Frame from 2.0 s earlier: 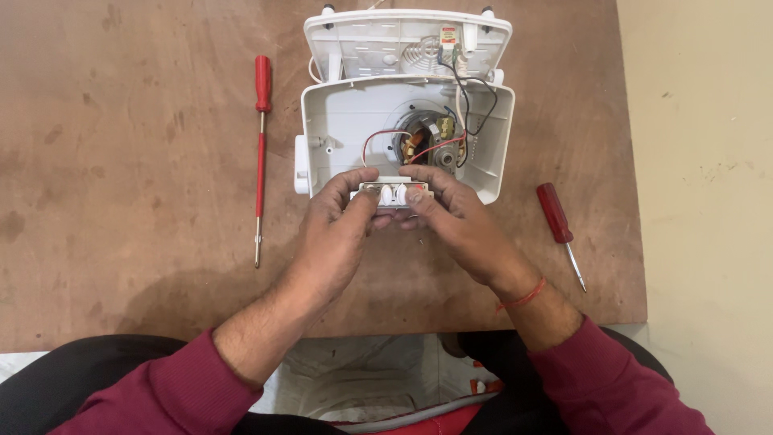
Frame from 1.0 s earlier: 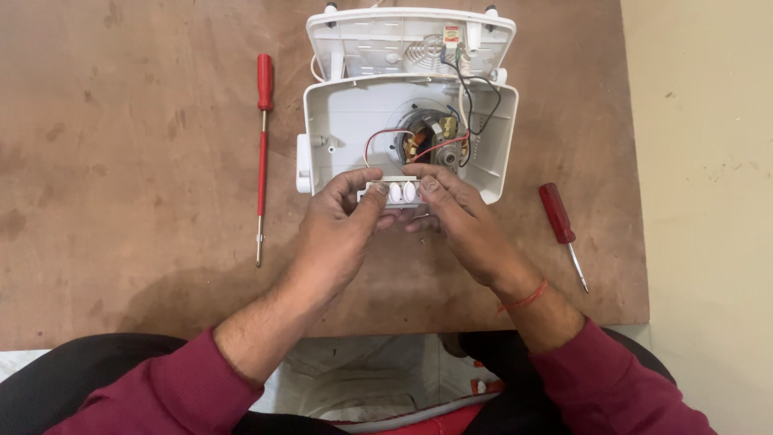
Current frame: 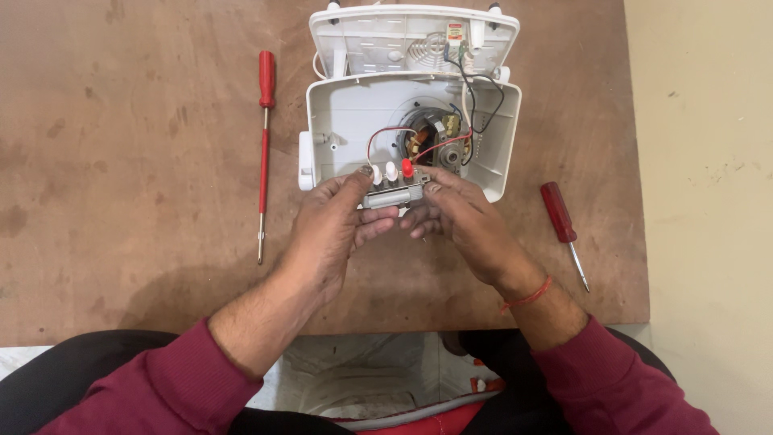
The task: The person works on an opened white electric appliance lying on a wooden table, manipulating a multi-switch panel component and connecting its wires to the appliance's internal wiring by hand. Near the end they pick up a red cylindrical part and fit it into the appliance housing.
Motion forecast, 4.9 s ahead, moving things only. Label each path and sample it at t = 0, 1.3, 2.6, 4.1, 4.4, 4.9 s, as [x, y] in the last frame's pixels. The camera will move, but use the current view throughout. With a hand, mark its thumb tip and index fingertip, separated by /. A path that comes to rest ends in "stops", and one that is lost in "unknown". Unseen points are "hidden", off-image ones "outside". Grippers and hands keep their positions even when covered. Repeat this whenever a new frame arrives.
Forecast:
left hand: [364, 171]/[378, 181] [389, 190]/[382, 169] [364, 170]/[376, 171] [366, 166]/[366, 154] [366, 165]/[366, 149] [377, 164]/[369, 149]
right hand: [430, 187]/[401, 171] [431, 175]/[410, 181] [413, 194]/[404, 168] [397, 225]/[418, 159] [395, 221]/[414, 157] [397, 218]/[413, 159]

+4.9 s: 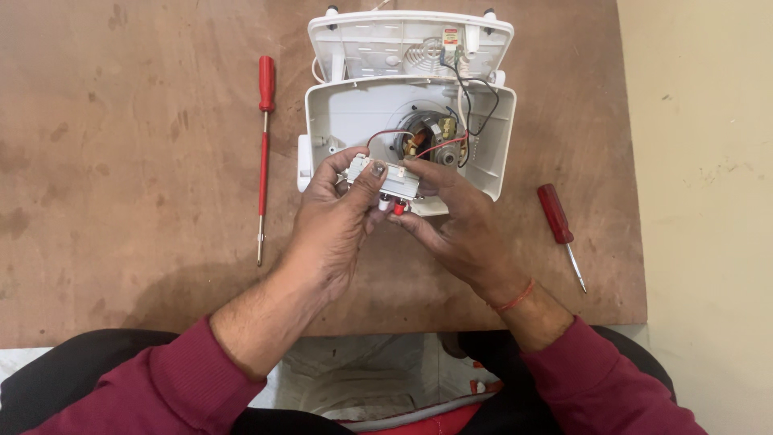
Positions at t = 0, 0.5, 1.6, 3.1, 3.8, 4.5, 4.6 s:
white push-button switch panel with red button: [386, 185] [385, 187] [392, 195] [405, 201] [387, 201] stops
left hand: [375, 166]/[367, 152] [372, 169]/[364, 158] [382, 180]/[372, 176] [377, 184]/[386, 189] [358, 167]/[370, 185] [362, 170]/[365, 180] [363, 172]/[366, 180]
right hand: [395, 220]/[410, 161] [396, 226]/[406, 169] [387, 231]/[408, 165] [380, 237]/[422, 161] [389, 236]/[401, 170] [390, 232]/[395, 173] [391, 229]/[396, 175]

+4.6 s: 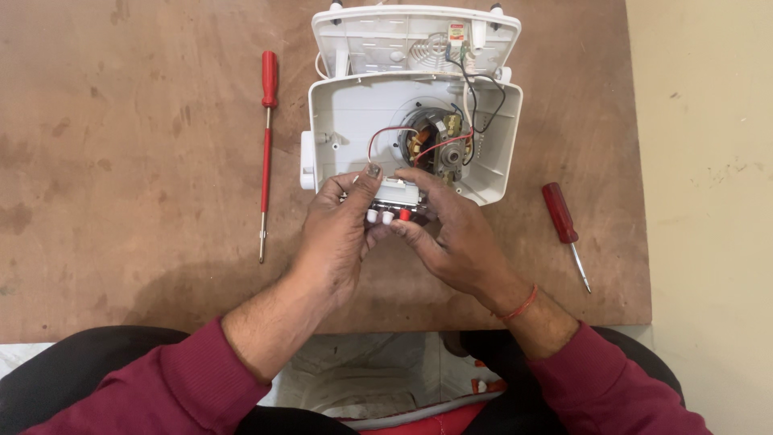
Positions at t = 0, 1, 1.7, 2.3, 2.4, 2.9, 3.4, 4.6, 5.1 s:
white push-button switch panel with red button: [390, 197] [399, 198] [404, 200] [407, 201] [407, 202] [412, 204] [393, 203] stops
left hand: [367, 169]/[370, 178] [378, 176]/[375, 184] [387, 182]/[385, 186] [377, 181]/[387, 188] [378, 181]/[388, 187] [385, 183]/[393, 193] [364, 169]/[386, 184] [383, 180]/[382, 184] [373, 177]/[386, 183]
right hand: [395, 227]/[400, 172] [397, 225]/[408, 173] [390, 231]/[413, 168] [384, 238]/[418, 162] [385, 238]/[417, 162] [387, 233]/[421, 167] [395, 239]/[408, 168] [393, 234]/[402, 173] [394, 231]/[404, 175]

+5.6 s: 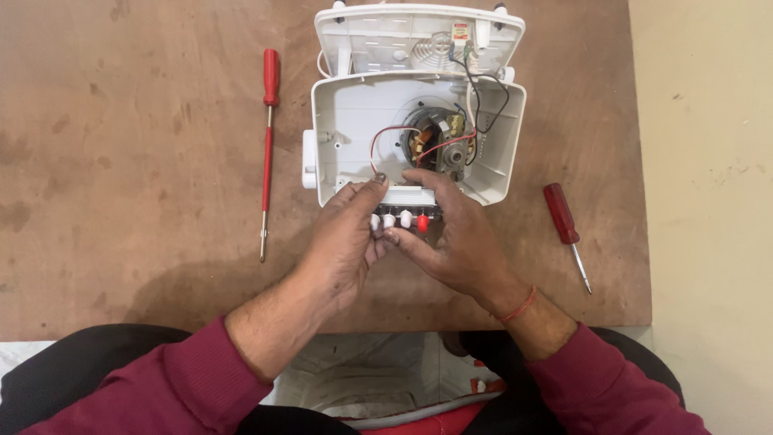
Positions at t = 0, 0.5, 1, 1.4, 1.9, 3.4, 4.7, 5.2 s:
left hand: [378, 179]/[388, 188] [380, 181]/[386, 190] [388, 188]/[394, 194] [392, 190]/[395, 194] [383, 188]/[387, 191] [370, 175]/[378, 190] [380, 185]/[389, 198] [386, 189]/[391, 195]
right hand: [391, 236]/[409, 173] [391, 233]/[409, 173] [388, 237]/[417, 175] [389, 236]/[417, 175] [391, 234]/[406, 178] [398, 232]/[394, 180] [392, 235]/[399, 183] [387, 244]/[401, 182]

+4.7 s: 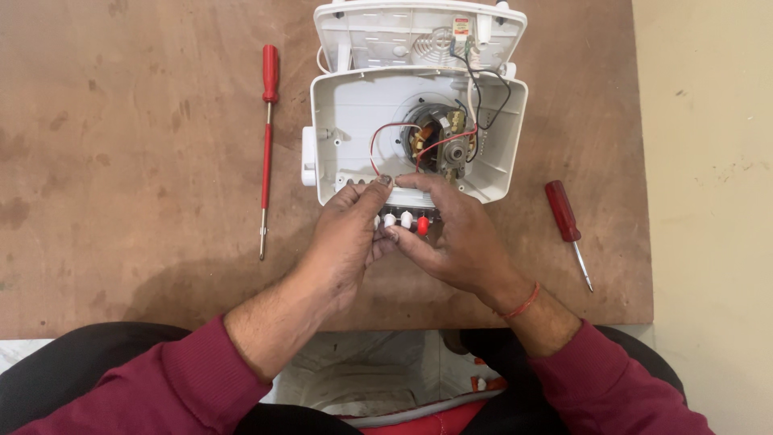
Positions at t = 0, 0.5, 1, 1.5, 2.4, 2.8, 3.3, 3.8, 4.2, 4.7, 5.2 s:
white push-button switch panel with red button: [402, 208] [407, 211] [412, 215] [401, 181] [394, 185] [392, 185] [402, 189] [404, 193] [407, 196] [413, 201] [369, 152]
left hand: [380, 182]/[389, 195] [386, 187]/[392, 193] [394, 196]/[397, 197] [378, 162]/[379, 155] [372, 159]/[376, 156] [373, 161]/[373, 162] [385, 170]/[380, 173] [386, 172]/[380, 179] [388, 176]/[381, 184] [395, 182]/[389, 190] [343, 133]/[345, 131]
right hand: [392, 233]/[399, 180] [387, 242]/[401, 179] [391, 238]/[410, 187] [396, 223]/[428, 148] [400, 218]/[417, 160] [396, 222]/[415, 160] [399, 218]/[419, 165] [395, 224]/[419, 164] [391, 229]/[419, 166] [390, 232]/[423, 173] [422, 191]/[440, 140]

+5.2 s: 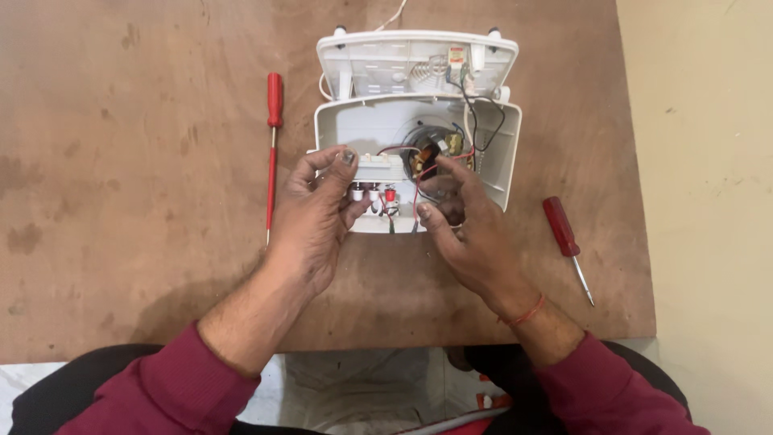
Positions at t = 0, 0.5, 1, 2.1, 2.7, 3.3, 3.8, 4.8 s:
white push-button switch panel with red button: [371, 173] [377, 182] [376, 187] [344, 198] [375, 224] [379, 227] [380, 225] [395, 224]
thin colored appliance wires: [419, 178] [419, 178] [419, 178] [390, 176] [409, 163] [414, 172] [411, 176] [409, 180]
left hand: [346, 156]/[347, 152] [351, 166]/[354, 150] [352, 173]/[353, 152] [323, 177]/[343, 171] [367, 199]/[383, 194] [373, 199]/[389, 192] [369, 209]/[378, 189] [387, 215]/[383, 194]
right hand: [422, 209]/[439, 160] [421, 214]/[425, 170] [403, 226]/[420, 166] [390, 224]/[385, 199] [427, 191]/[418, 175] [429, 191]/[420, 178] [422, 199]/[414, 188] [420, 199]/[415, 192]

